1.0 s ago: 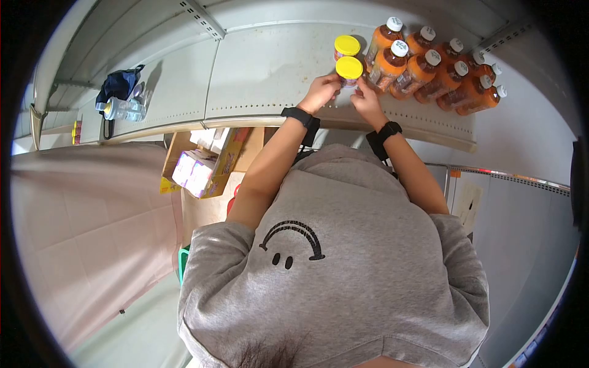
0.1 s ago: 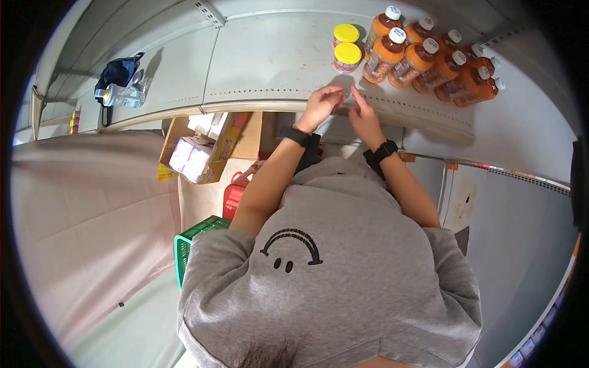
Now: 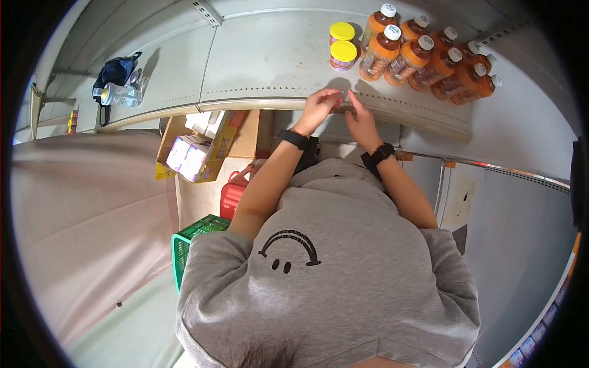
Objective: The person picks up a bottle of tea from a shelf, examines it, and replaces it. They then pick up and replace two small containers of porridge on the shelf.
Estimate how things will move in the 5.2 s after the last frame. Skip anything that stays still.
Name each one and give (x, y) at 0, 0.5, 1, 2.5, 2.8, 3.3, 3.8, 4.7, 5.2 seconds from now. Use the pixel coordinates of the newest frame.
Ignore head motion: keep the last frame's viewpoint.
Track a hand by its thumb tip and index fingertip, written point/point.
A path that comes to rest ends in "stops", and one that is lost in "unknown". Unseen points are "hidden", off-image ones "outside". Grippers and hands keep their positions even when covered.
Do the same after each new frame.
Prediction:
left hand: (335, 98)/(341, 92) (326, 107)/(329, 100) unknown
right hand: (349, 113)/(351, 90) (346, 120)/(344, 100) (411, 211)/(389, 140) unknown

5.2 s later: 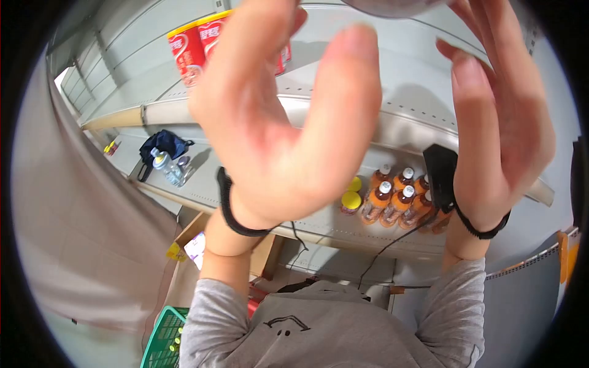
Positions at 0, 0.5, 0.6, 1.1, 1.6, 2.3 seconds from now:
small can with yellow lid: (391, 6) (383, 189) (377, 195) (348, 204) (343, 219) (347, 219)
left hand: (360, 16)/outside (338, 233)/(336, 179) (339, 230)/(339, 185) (330, 218)/(331, 201) (332, 224)/(336, 216) (337, 225)/(341, 216)
right hand: (480, 63)/outside (403, 236)/(416, 191) (393, 236)/(405, 198) (360, 229)/(364, 208) (353, 240)/(355, 221) (354, 239)/(356, 222)

